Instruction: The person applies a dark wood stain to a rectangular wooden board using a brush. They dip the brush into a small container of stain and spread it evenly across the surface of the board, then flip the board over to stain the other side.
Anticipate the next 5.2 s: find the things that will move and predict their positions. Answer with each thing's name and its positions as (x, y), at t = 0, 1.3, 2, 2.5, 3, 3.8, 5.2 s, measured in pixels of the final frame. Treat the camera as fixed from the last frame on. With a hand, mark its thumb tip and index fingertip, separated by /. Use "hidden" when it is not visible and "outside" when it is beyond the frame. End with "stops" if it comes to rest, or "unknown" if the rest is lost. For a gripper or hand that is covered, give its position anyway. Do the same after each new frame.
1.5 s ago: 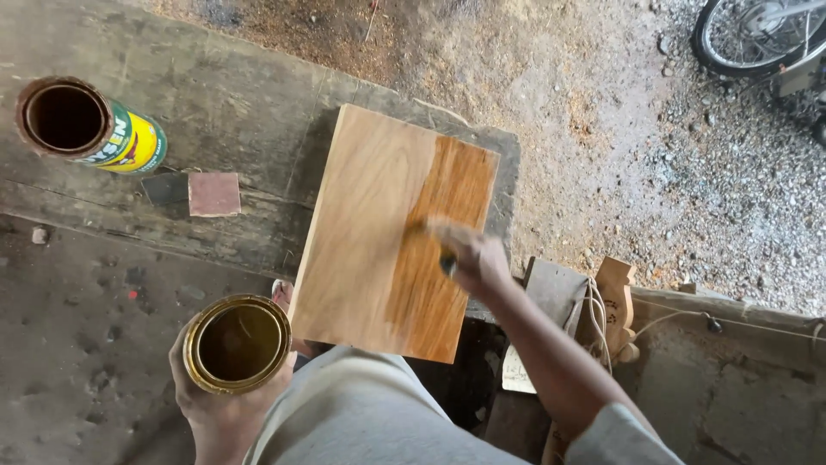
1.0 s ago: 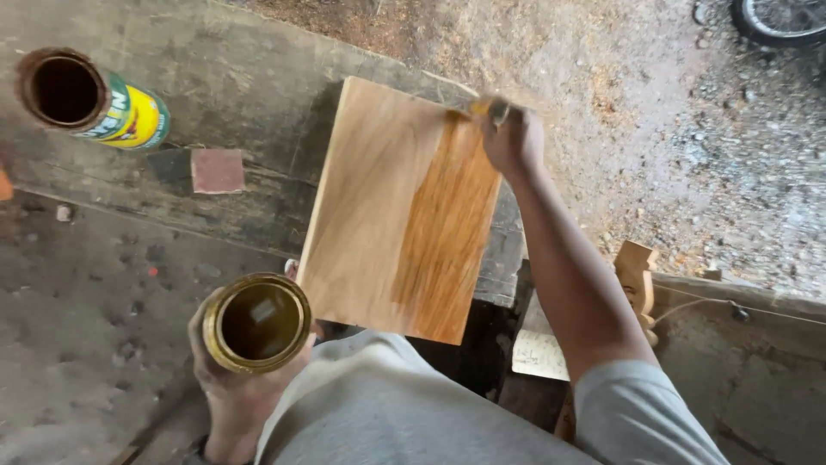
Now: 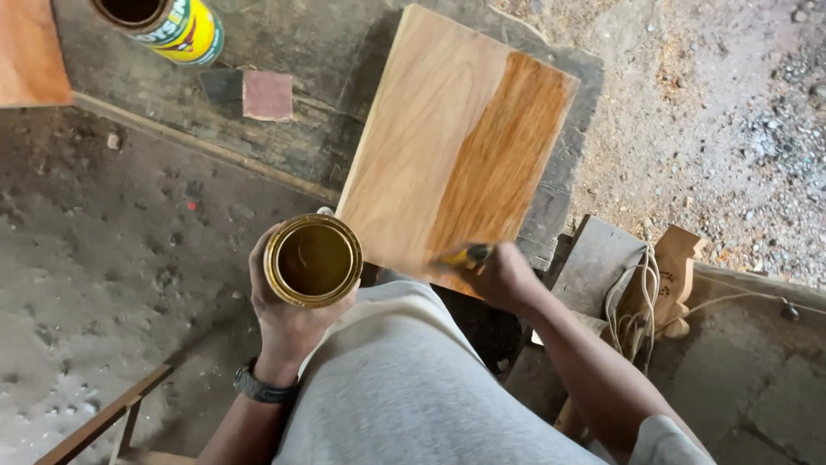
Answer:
small gold-rimmed stain can: (312, 261) (320, 256) (320, 257) (315, 259) (321, 251) (297, 252) (367, 253)
yellow and black handled paintbrush: (460, 258) (454, 258) (488, 236) (463, 262) (462, 235) (472, 200) (467, 235)
left hand: (351, 270)/(289, 229) (345, 263)/(302, 226) (348, 260)/(301, 227) (349, 263)/(296, 228) (342, 257)/(306, 218) (344, 268)/(272, 223) (382, 286)/(348, 216)
right hand: (452, 266)/(451, 251) (440, 272)/(441, 257) (477, 251)/(475, 240) (458, 272)/(453, 270) (455, 238)/(449, 228) (473, 202)/(478, 211) (431, 253)/(442, 224)

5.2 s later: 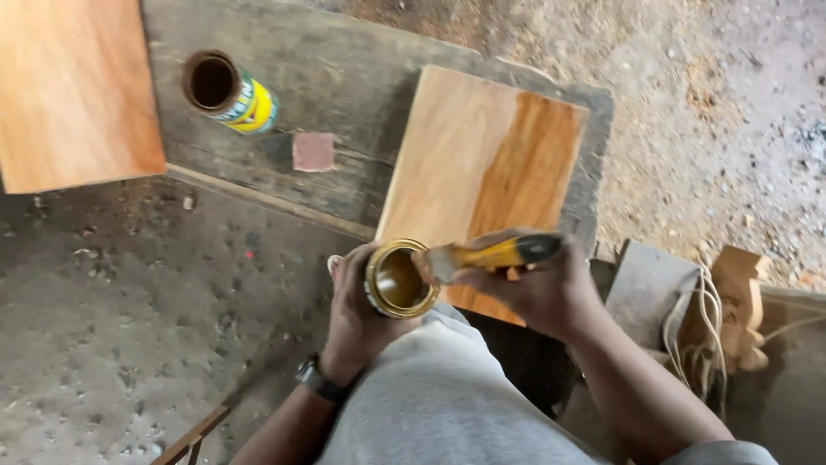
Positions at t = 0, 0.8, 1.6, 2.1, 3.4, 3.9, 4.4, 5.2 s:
small gold-rimmed stain can: (400, 279) (356, 265) (325, 267) (327, 268) (315, 255) (308, 258) (312, 259) (320, 296)
yellow and black handled paintbrush: (488, 256) (527, 161) (481, 170) (511, 131) (493, 116) (479, 182) (430, 296) (423, 316)
left hand: (416, 310)/(381, 246) (376, 301)/(334, 232) (361, 287)/(303, 236) (362, 284)/(313, 235) (349, 269)/(301, 221) (348, 274)/(287, 228) (350, 271)/(292, 227) (352, 311)/(291, 270)
right hand: (456, 274)/(464, 246) (522, 154)/(519, 159) (489, 182)/(476, 187) (506, 142)/(503, 146) (491, 125)/(482, 124) (480, 187)/(486, 195) (432, 286)/(419, 276) (423, 316)/(410, 306)

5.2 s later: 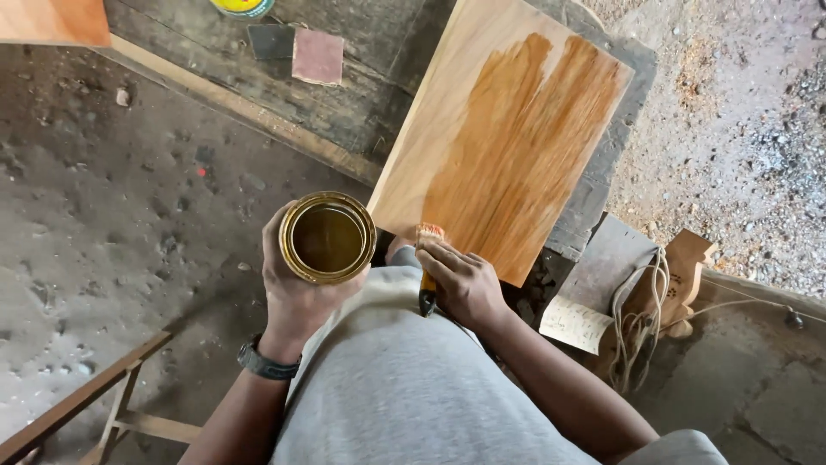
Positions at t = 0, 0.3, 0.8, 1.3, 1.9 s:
small gold-rimmed stain can: (328, 238) (302, 248) (282, 275) (293, 269) (300, 264)
yellow and black handled paintbrush: (429, 269) (426, 276) (429, 271) (421, 291) (480, 221)
left hand: (362, 258)/(298, 204) (340, 269)/(272, 214) (320, 299)/(253, 240) (332, 291)/(267, 232) (338, 284)/(273, 235)
right hand: (428, 268)/(415, 257) (418, 276)/(413, 262) (421, 272)/(415, 256) (418, 291)/(412, 274) (474, 233)/(468, 224)

